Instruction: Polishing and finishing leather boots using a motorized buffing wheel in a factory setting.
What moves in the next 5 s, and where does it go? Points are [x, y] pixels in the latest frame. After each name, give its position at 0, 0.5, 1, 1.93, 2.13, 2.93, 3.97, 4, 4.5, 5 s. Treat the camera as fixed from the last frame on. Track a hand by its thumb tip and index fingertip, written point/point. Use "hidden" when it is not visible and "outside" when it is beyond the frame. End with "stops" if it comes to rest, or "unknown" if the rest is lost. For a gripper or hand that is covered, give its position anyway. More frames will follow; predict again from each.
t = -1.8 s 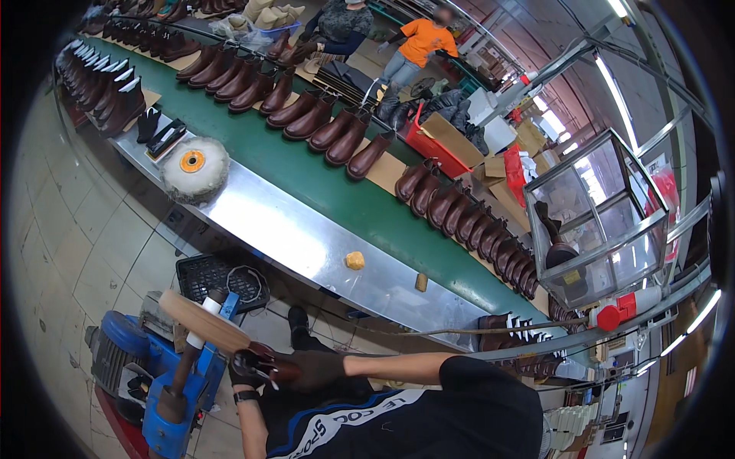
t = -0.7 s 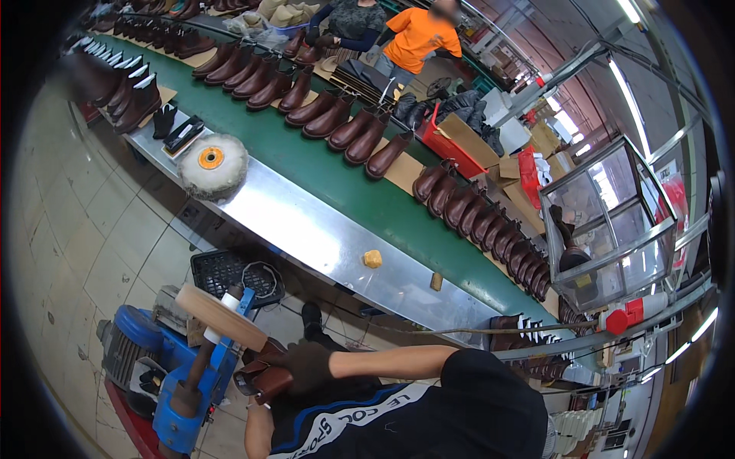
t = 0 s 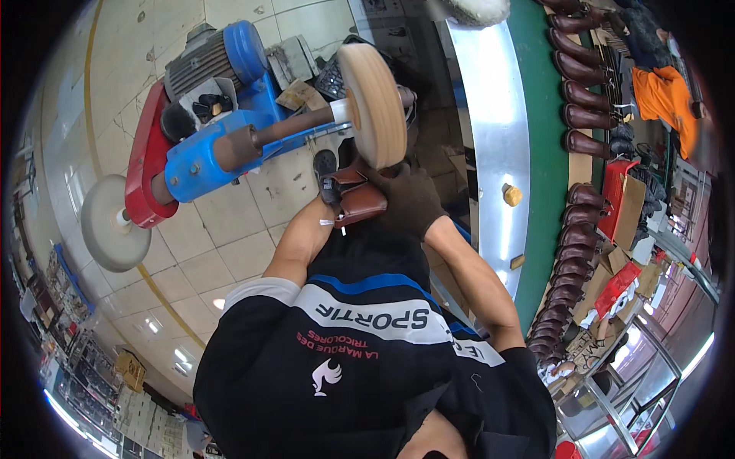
brown leather Chelsea boot: [356, 197] [391, 205] [385, 192] [369, 191] [377, 190] [461, 193] [371, 186] [369, 187] [419, 223] [423, 192]
left hand: [374, 181]/[369, 164] [375, 182]/[373, 163] [326, 149]/[338, 152] [314, 141]/[305, 140] [333, 132]/[322, 128] [469, 275]/[485, 257] [471, 160]/[463, 149] [473, 167]/[465, 154] [337, 173]/[353, 162] [351, 128]/[371, 129]
right hand: [380, 210]/[371, 172] [405, 231]/[406, 198] [417, 196]/[387, 196] [416, 193]/[392, 193] [421, 196]/[393, 195] unknown

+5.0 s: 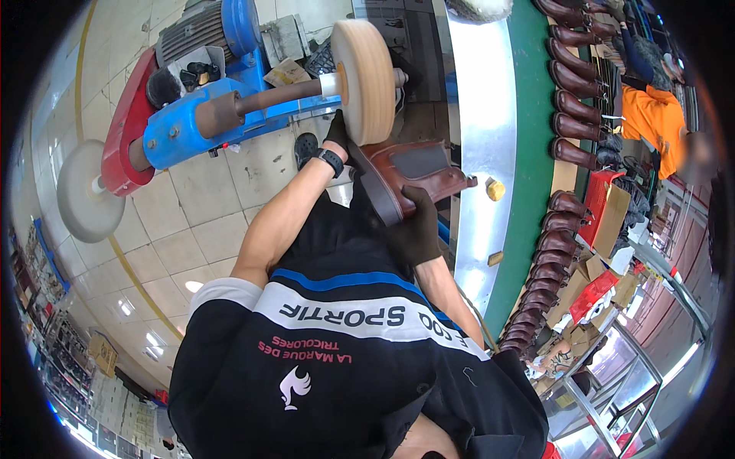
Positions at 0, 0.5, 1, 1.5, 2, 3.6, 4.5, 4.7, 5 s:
brown leather Chelsea boot: [408, 178] [397, 172] [379, 198] [395, 204] [351, 184] [394, 194] [402, 179] [406, 195] [400, 188]
left hand: [342, 108]/[361, 113] [334, 117]/[363, 128] [350, 149]/[367, 138] [371, 150]/[387, 149] [348, 148]/[368, 152] [348, 144]/[370, 145] [346, 122]/[368, 129] [349, 123]/[374, 131] [353, 114]/[375, 131]
right hand: [376, 222]/[404, 193] [380, 220]/[397, 190] [404, 244]/[404, 217] [411, 263]/[422, 208] [374, 210]/[367, 163] [412, 234]/[414, 181] [391, 228]/[406, 202] [405, 221]/[405, 207] [382, 198]/[386, 185]

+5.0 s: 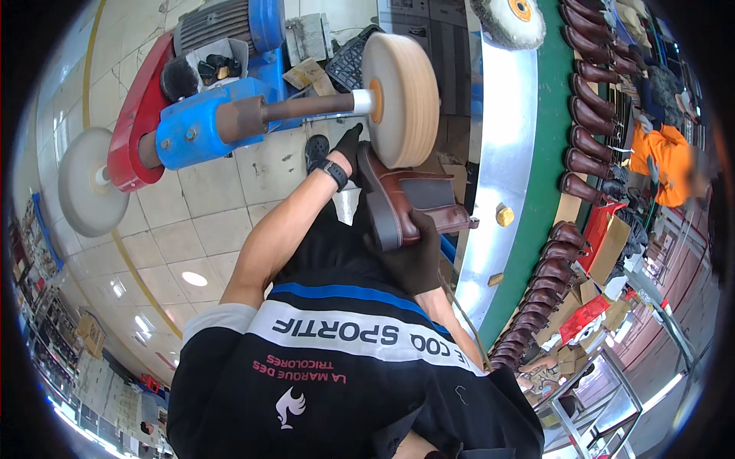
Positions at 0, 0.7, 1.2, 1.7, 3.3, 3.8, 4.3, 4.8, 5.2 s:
brown leather Chelsea boot: [408, 204] [380, 195] [363, 187] [417, 190] [391, 204] [402, 207] [376, 196] [367, 209] [369, 211]
left hand: [360, 123]/[381, 140] [330, 133]/[339, 141] [322, 127]/[313, 123] [486, 148]/[468, 125] [353, 154]/[357, 155] [367, 145]/[369, 154] [347, 133]/[354, 146] [332, 147]/[343, 160] [324, 155]/[336, 159]
right hand: [394, 221]/[396, 205] [373, 229]/[376, 210] [418, 202]/[388, 196] [374, 224]/[362, 211] [394, 202]/[374, 196] [406, 204]/[382, 197] [394, 183]/[362, 182] [375, 206]/[359, 198] [379, 225]/[384, 195]

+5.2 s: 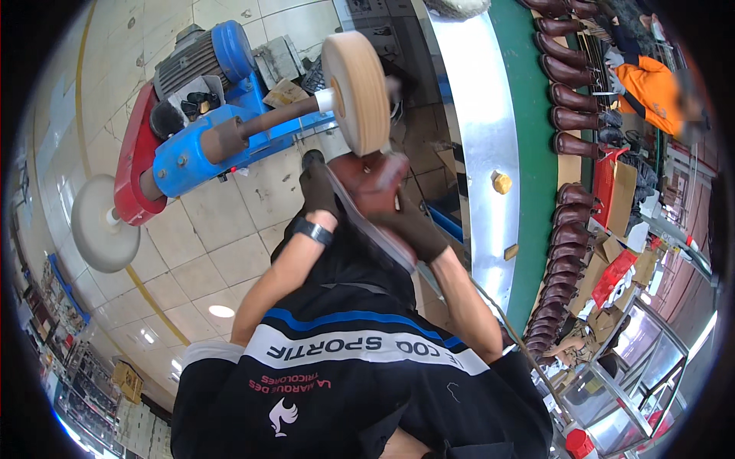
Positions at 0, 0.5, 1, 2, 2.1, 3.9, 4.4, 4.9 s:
brown leather Chelsea boot: [370, 204] [398, 215] [392, 208] [371, 203] [372, 203] [545, 224] [591, 183] [580, 184]
left hand: [321, 160]/[333, 163] [353, 167]/[364, 159] [353, 170]/[371, 163] [350, 183]/[359, 165] [348, 183]/[358, 166] [537, 168]/[540, 159] [409, 148]/[428, 98] [403, 154]/[426, 109]
right hand: [376, 211]/[380, 186] [397, 239]/[399, 186] [413, 236]/[397, 200] [390, 221]/[411, 181] [392, 215]/[407, 182] [485, 250]/[477, 235] [562, 176]/[557, 173] [543, 178]/[531, 167]

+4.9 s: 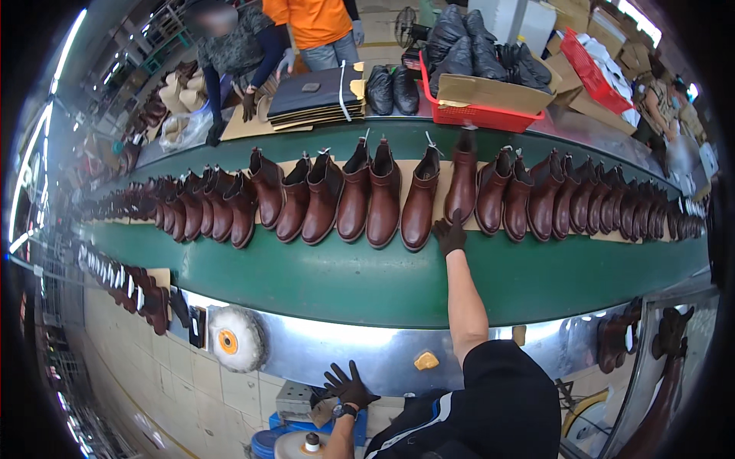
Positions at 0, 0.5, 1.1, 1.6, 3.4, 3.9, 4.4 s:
brown leather Chelsea boot: [419, 204] [418, 204] [384, 361] outside outside outside outside
yellow polishing wax block: [426, 360] [426, 360] [426, 360] [426, 360] [426, 360] [431, 337] [350, 454]
left hand: [380, 396]/[349, 363] [375, 390]/[349, 357] [365, 379]/[368, 353] outside/[387, 451] [369, 428]/[354, 422] [355, 456]/[365, 448] outside
right hand: [457, 211]/[443, 220] [420, 226]/[430, 208] [403, 330]/[412, 305] outside outside/[374, 456] [435, 332]/[435, 313] [365, 439]/[370, 432]

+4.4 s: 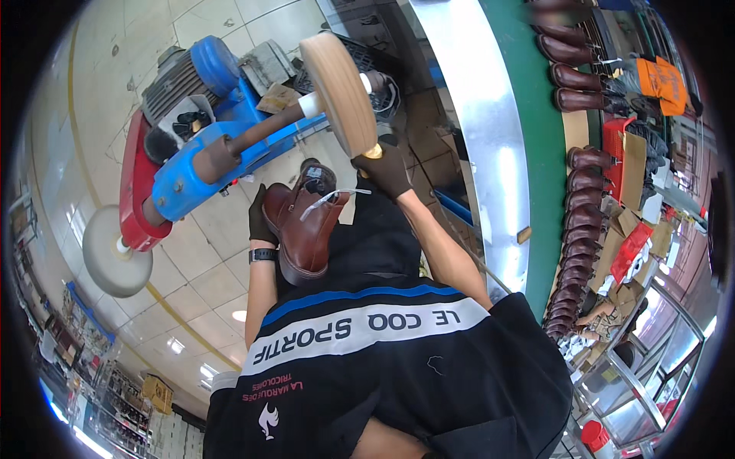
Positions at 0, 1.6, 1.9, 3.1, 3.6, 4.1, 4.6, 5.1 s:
brown leather Chelsea boot: [304, 224] [374, 213] [387, 194] [372, 221] [394, 200] [370, 197] [367, 188] [375, 188]
yellow polishing wax block: [373, 151] [500, 159] stops
left hand: [262, 186]/[279, 187] [326, 155]/[348, 167] [325, 116]/[356, 120] [329, 158]/[368, 163] [315, 129]/[346, 125] [314, 133]/[343, 131] [321, 131]/[344, 128] [324, 128]/[347, 124]
right hand: [359, 160]/[364, 160] [409, 256]/[400, 218] [394, 196]/[374, 187] [392, 268]/[389, 209] [403, 221]/[394, 212] [381, 232]/[384, 210] [377, 231]/[388, 223] [384, 230]/[396, 226]

